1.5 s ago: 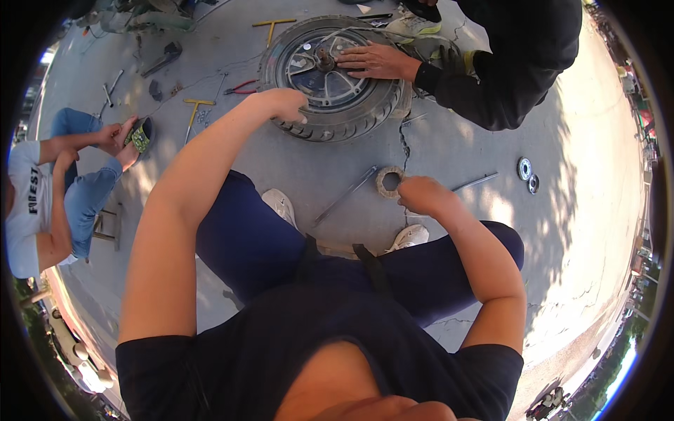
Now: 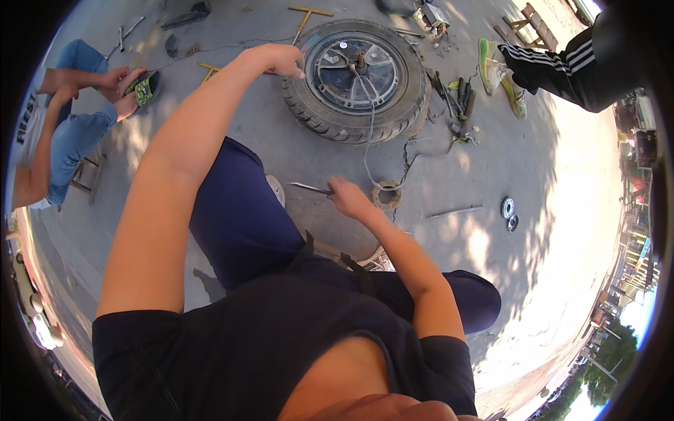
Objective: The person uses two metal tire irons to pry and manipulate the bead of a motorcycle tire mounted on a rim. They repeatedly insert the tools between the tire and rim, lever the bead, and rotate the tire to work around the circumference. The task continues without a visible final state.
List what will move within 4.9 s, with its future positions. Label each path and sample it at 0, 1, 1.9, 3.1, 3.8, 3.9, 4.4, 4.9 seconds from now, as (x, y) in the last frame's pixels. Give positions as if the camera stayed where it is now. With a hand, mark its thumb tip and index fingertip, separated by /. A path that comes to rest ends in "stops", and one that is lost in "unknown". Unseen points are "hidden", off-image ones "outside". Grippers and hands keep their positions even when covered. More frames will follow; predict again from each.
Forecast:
flat metal tire iron: (313, 188) (396, 150) hidden (418, 117) stops
left hand: (299, 78)/(298, 67) (343, 131)/(331, 132) (295, 60)/(290, 48) (299, 57)/(295, 44) stops
right hand: (333, 195)/(334, 187) (405, 194)/(410, 182) (432, 138)/(430, 139) (433, 145)/(424, 133) (431, 145)/(425, 134) (431, 146)/(424, 135) (433, 145)/(434, 147) (430, 142)/(425, 133)

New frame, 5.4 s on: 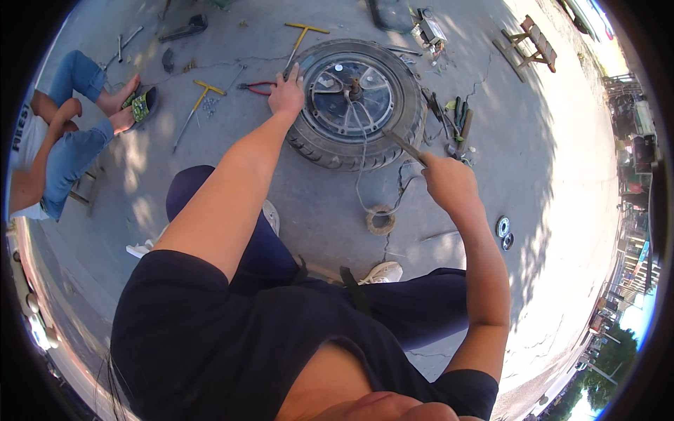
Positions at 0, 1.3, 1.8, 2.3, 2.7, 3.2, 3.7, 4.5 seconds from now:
flat metal tire iron: (408, 149) (442, 164) (438, 212) (415, 212) (414, 212) (413, 212) (434, 187) (464, 282)
motorcycle wheel with black tire: (352, 102) (351, 103) (352, 104) (350, 103) (346, 102) (344, 103) (320, 95) (340, 98)
left hand: (301, 79)/(295, 65) (298, 78)/(286, 65) (333, 62)/(324, 57) (332, 89)/(332, 80) (324, 86)/(327, 79) (324, 83)/(324, 77) (268, 99)/(258, 89) (286, 105)/(274, 93)
right hand: (429, 171)/(430, 166) (450, 201)/(448, 199) (439, 237)/(443, 233) (405, 242)/(416, 235) (405, 241)/(414, 235) (404, 241)/(413, 235) (438, 224)/(444, 209) (492, 292)/(494, 292)

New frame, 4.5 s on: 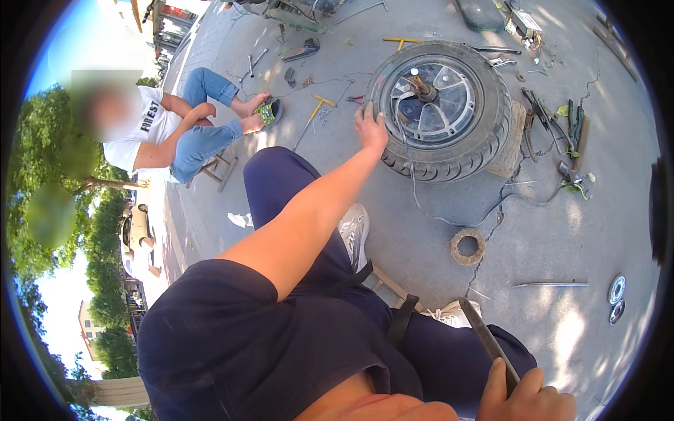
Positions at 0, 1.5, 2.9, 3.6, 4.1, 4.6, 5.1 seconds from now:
flat metal tire iron: (491, 345) (494, 155) (491, 139) (496, 141) (498, 142) (500, 146) (500, 150)
motorcycle wheel with black tire: (437, 107) (438, 110) (438, 116) (434, 119) stops
left hand: (381, 115)/(370, 104) (383, 115)/(374, 103) (378, 103)/(365, 92) (389, 65)/(384, 57) stops
right hand: (521, 379)/(526, 381) (525, 196)/(521, 176) (520, 158)/(520, 157) (519, 180)/(516, 164) (515, 189)/(513, 166) (516, 194)/(519, 180) (517, 199)/(519, 189)

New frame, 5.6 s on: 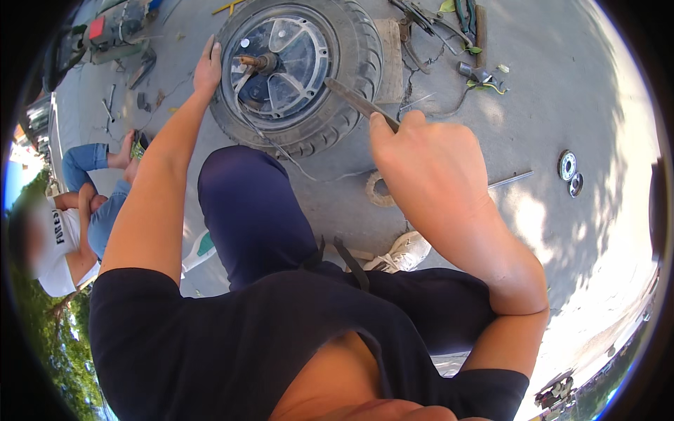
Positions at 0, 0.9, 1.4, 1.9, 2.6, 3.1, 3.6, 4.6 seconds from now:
flat metal tire iron: (366, 107) (379, 114) (374, 52) (379, 115) (333, 74) (322, 70) (335, 68) (359, 65)
left hand: (217, 44)/(211, 34) (231, 39)/(223, 31) (230, 40)/(223, 32) stops
right hand: (404, 158)/(404, 146) (378, 140)/(377, 112) (360, 84)/(376, 94) (382, 130)/(377, 103) (383, 100)/(383, 98) (367, 74)/(366, 73) (334, 58)/(335, 58) (421, 76)/(431, 79)

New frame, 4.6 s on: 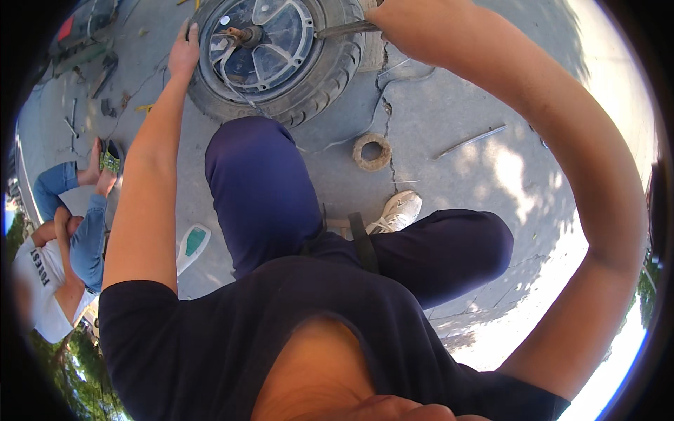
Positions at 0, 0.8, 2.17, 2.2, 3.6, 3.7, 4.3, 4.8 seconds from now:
flat metal tire iron: (353, 28) (356, 27) (359, 22) (359, 16) (226, 163) (217, 169) (206, 152) (208, 138)
motorcycle wheel with black tire: (272, 47) (268, 51) (276, 44) (275, 44) (282, 41) (265, 49) (218, 79) (259, 48)
left hand: (194, 26)/(186, 18) (191, 30)/(184, 23) (198, 25)/(183, 24) (202, 23)/(185, 24) (202, 28)/(193, 25) (196, 44)/(185, 37) (206, 187)/(197, 141) (203, 173)/(194, 170)
right hand: (412, 35)/(419, 38) (412, 26)/(416, 28) (402, 14)/(397, 11) (405, 9)/(395, 4) (217, 163)/(222, 161) (210, 164)/(212, 167) (199, 149)/(199, 170) outside

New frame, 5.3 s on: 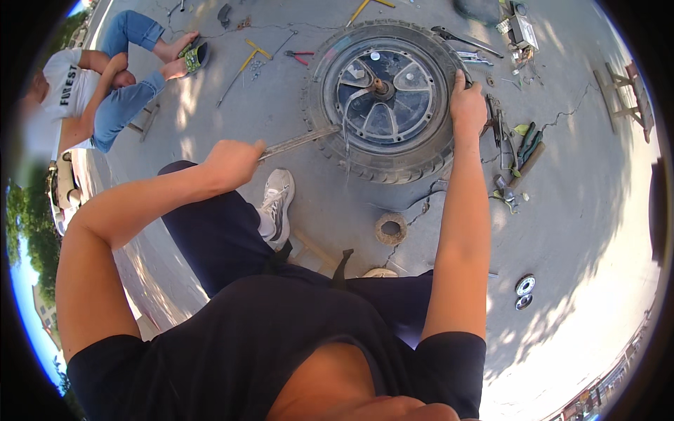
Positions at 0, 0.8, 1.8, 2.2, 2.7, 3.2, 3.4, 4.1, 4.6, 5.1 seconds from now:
flat metal tire iron: (294, 142) (291, 143) (287, 140) (290, 138) (287, 135) (300, 150) (299, 155) (302, 167) (300, 157) (302, 150)
left hand: (253, 162)/(250, 155) (254, 163)/(251, 160) (246, 155)/(247, 153) (247, 152)/(247, 151) (245, 146)/(245, 145) (287, 179)/(269, 184) (285, 181)/(272, 178) (287, 192)/(276, 190) (285, 184)/(275, 180) (286, 177)/(278, 171)
right hand: (458, 71)/(472, 90) (456, 71)/(470, 89) (455, 71)/(469, 88) (456, 71)/(469, 88) (454, 70)/(468, 87) (456, 71)/(470, 88) (455, 70)/(468, 88) (454, 75)/(468, 92) (455, 69)/(468, 86) (471, 73)/(486, 84)

